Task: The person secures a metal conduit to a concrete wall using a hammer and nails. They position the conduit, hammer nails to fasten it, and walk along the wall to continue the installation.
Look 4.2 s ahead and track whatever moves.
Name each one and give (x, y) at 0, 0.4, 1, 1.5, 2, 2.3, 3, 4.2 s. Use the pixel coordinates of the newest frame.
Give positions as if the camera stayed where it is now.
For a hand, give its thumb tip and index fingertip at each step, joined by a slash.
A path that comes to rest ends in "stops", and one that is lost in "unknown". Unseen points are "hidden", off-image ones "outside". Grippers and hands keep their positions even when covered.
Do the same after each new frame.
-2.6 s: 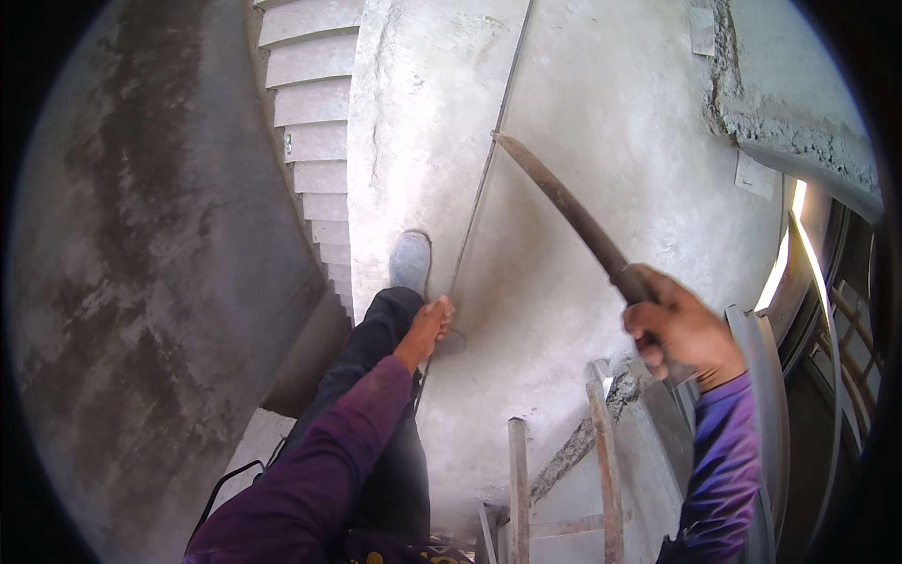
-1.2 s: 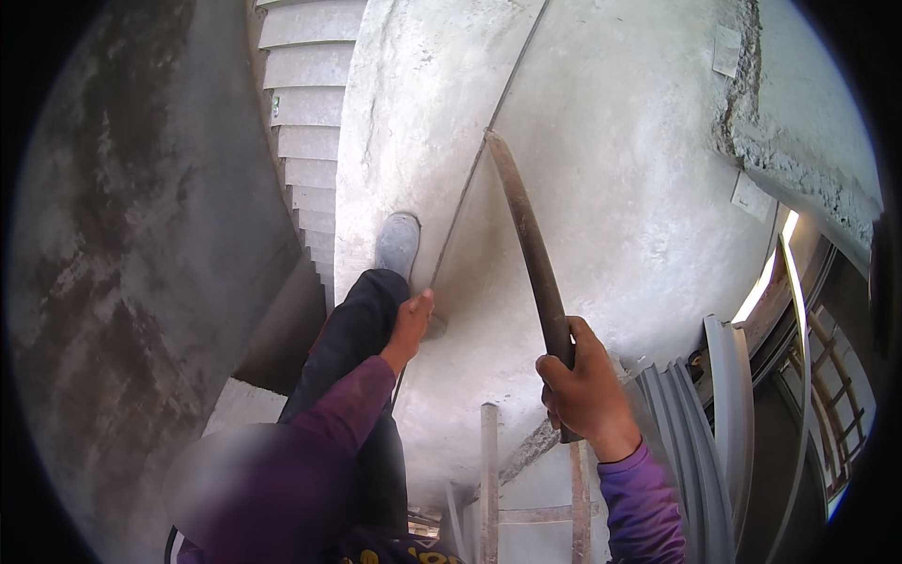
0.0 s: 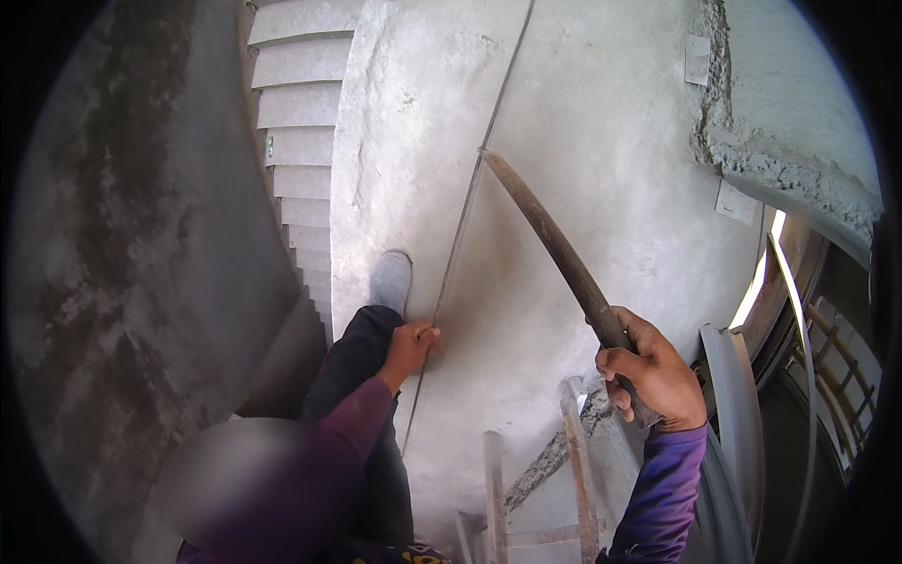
long thin metal rod: (467, 200) (481, 206) (464, 212) (457, 210) (447, 196) (456, 187) (479, 164) (447, 174)
rusty metal bar tool: (572, 268) (582, 284) (555, 289) (521, 302) (490, 302) (527, 282) (555, 228) (537, 338)
left hand: (436, 329)/(434, 336) (441, 332)/(434, 339) (433, 323)/(427, 331) (424, 328)/(415, 335) (415, 330)/(405, 339) (419, 324)/(408, 332) (437, 305)/(425, 315) (415, 264)/(405, 263)
right hand: (603, 359)/(591, 329) (608, 380)/(596, 352) (581, 381)/(570, 351) (529, 384)/(533, 355) (497, 384)/(504, 358) (540, 358)/(535, 324) (538, 296)/(537, 273) (513, 393)/(514, 371)

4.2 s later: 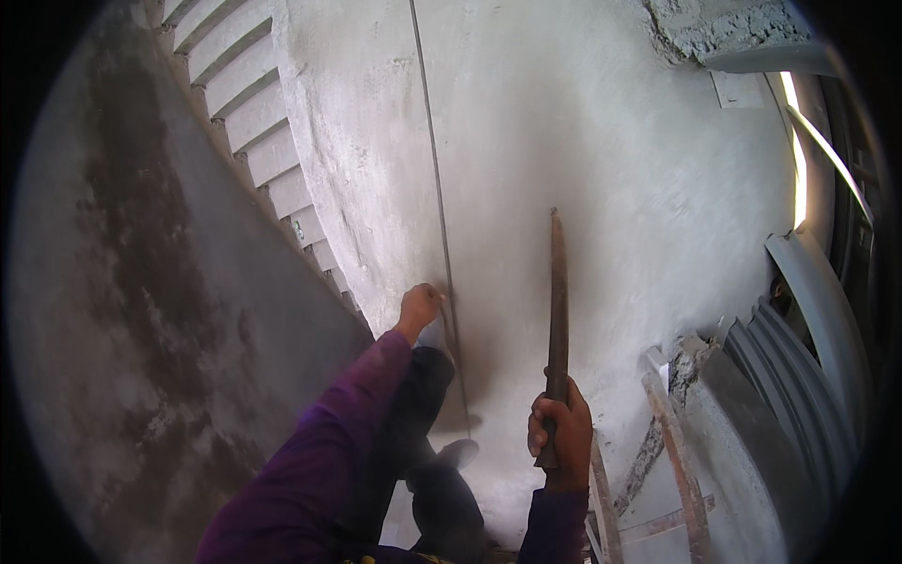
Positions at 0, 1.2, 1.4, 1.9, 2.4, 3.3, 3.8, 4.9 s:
long thin metal rod: (440, 197) (469, 250) (472, 226) (464, 196) (463, 183) (460, 162) (466, 157) (451, 171)
rusty metal bar tool: (558, 336) (554, 357) (552, 332) (537, 303) (527, 292) (545, 234) (528, 261) (518, 258)
left hand: (444, 294)/(436, 296) (483, 356)/(483, 362) (489, 359)/(487, 366) (488, 364)/(485, 367) (490, 362)/(487, 361) (493, 365)/(490, 368) (496, 365)/(493, 367) (493, 371)/(490, 374)
right hand: (543, 403)/(545, 378) (569, 429)/(573, 385) (566, 402)/(567, 358) (566, 361)/(553, 330) (550, 350)/(549, 319) (591, 285)/(577, 261) (574, 317)/(557, 283) (558, 303)/(545, 280)

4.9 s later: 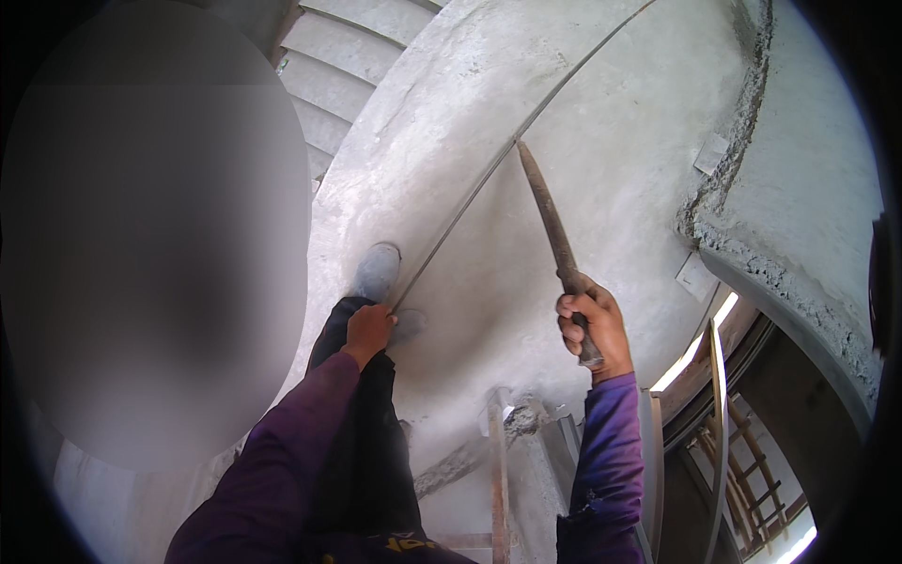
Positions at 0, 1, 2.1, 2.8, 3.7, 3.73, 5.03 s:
long thin metal rod: (509, 148) (530, 160) (529, 173) (513, 200) (483, 182) (484, 191) (434, 191)
rusty metal bar tool: (561, 247) (546, 310) (544, 351) (586, 360) (523, 420) (518, 430) (464, 388)
left hand: (397, 316)/(389, 317) (450, 271)/(442, 280) (375, 375)/(380, 383) (385, 365)/(391, 377) (394, 317)/(386, 322) (393, 312)/(384, 318) (365, 303)/(354, 296)
right hand: (570, 295)/(559, 275) (557, 368)/(542, 341) (519, 412)/(514, 393) (567, 420)/(562, 395) (510, 472)/(509, 445) (502, 475)/(500, 449) (446, 441)/(446, 418)

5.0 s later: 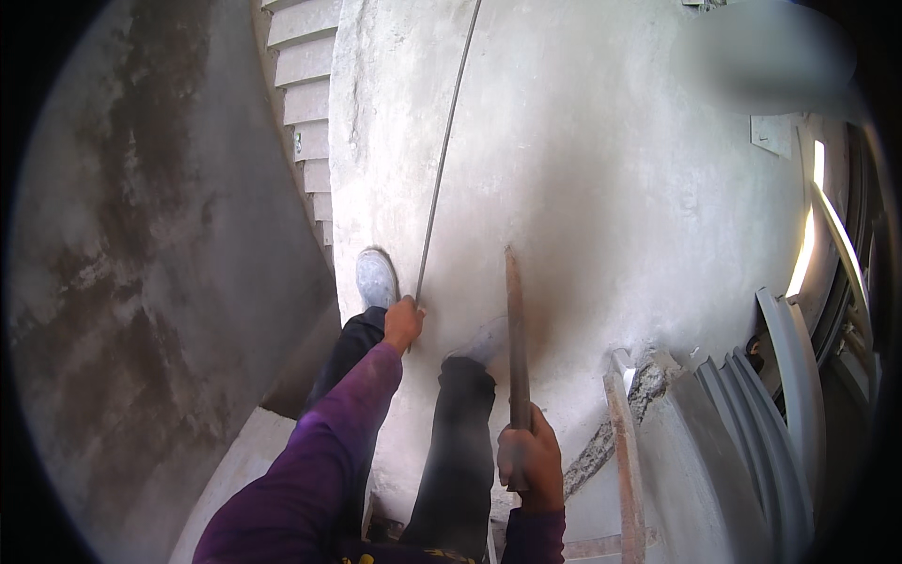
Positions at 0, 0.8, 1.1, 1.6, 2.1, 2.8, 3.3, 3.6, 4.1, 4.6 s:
long thin metal rod: (441, 169) (453, 164) (456, 163) (455, 166) (454, 164) (459, 159) (456, 163) stops
rusty metal bar tool: (519, 361) (441, 240) (435, 239) (436, 246) (437, 259) (447, 218) (439, 227) (435, 239) (438, 239) (477, 213)
left hand: (421, 307)/(410, 304) (436, 251)/(432, 247) (434, 250)/(432, 245) (434, 250)/(430, 245) (429, 253)/(426, 250) (427, 259)/(428, 251) (431, 255)/(426, 250) (426, 255)/(427, 251) (424, 257)/(426, 251) (433, 257)/(426, 255)
right hand: (506, 433)/(509, 404) (424, 290)/(449, 276) (420, 294)/(445, 271) (418, 311)/(449, 284) (417, 324)/(451, 296) (431, 270)/(454, 252) (422, 290)/(449, 263) (415, 307)/(445, 281) (421, 303)/(449, 280) (466, 267)/(478, 255)

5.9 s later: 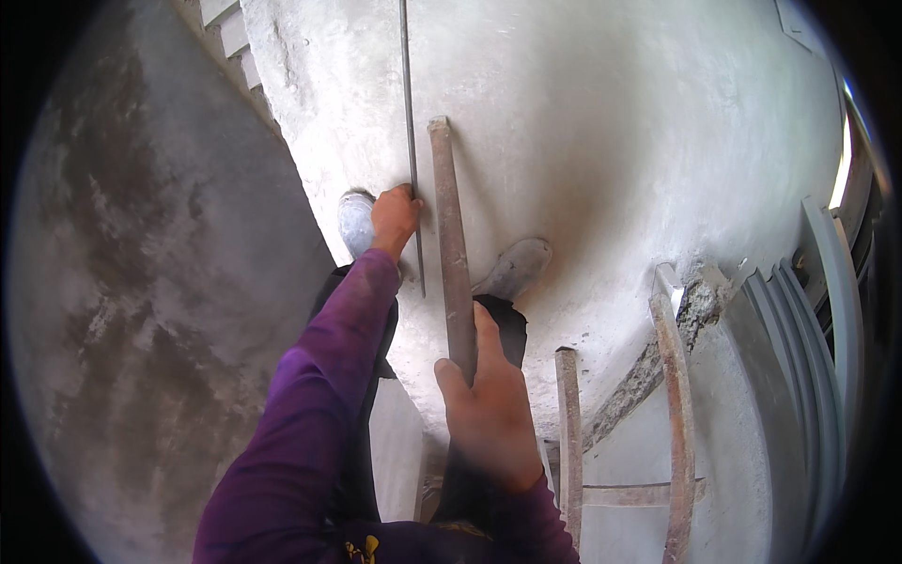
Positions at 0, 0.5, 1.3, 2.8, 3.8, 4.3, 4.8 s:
long thin metal rod: (410, 134) (426, 135) (426, 143) hidden hidden hidden hidden
rusty metal bar tool: (455, 271) (439, 253) (450, 254) (648, 360) (857, 237) hidden hidden
left hand: (421, 202)/(408, 200) (430, 207)/(422, 202) (432, 205)/(426, 205) (318, 271)/(292, 257) (275, 453)/(306, 422) (668, 477)/(672, 459) (751, 429)/(757, 412)
right hand: (449, 363)/(486, 309) (436, 355)/(470, 302) (450, 352)/(478, 306) (618, 431)/(638, 389) (856, 338)/(848, 314) unknown

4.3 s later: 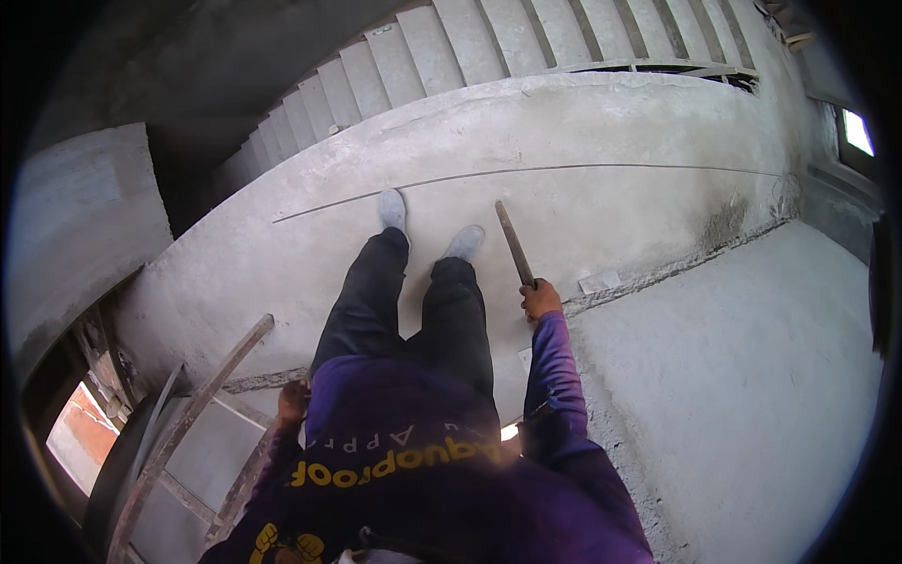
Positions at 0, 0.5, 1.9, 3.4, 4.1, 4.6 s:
rusty metal bar tool: (519, 257) (512, 211) (487, 187) (532, 179) (566, 182) (570, 181)
left hand: (306, 379)/(307, 380) (341, 416)/(346, 416) (335, 379)/(339, 381) (318, 364)/(323, 369) (308, 355)/(311, 356) (313, 339)/(315, 342)
right hand: (523, 290)/(529, 291) (527, 236)/(534, 224) (499, 197)/(505, 193) (544, 194)/(548, 192) (583, 196)/(586, 197) (578, 197)/(580, 196)

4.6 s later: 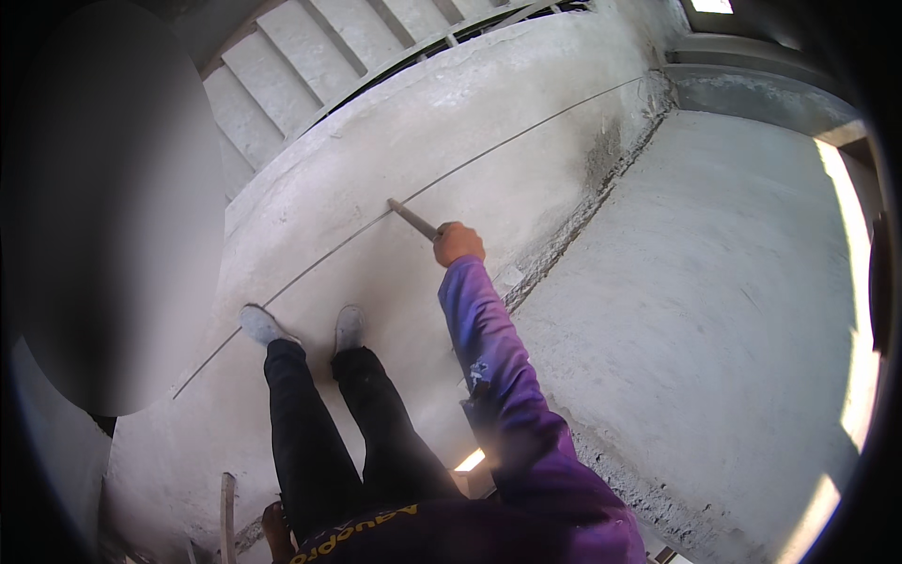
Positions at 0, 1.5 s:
rusty metal bar tool: (421, 226) (270, 306)
left hand: (275, 503)/(278, 500) (288, 547)/(291, 541)
right hand: (438, 241)/(441, 236) (290, 345)/(315, 332)

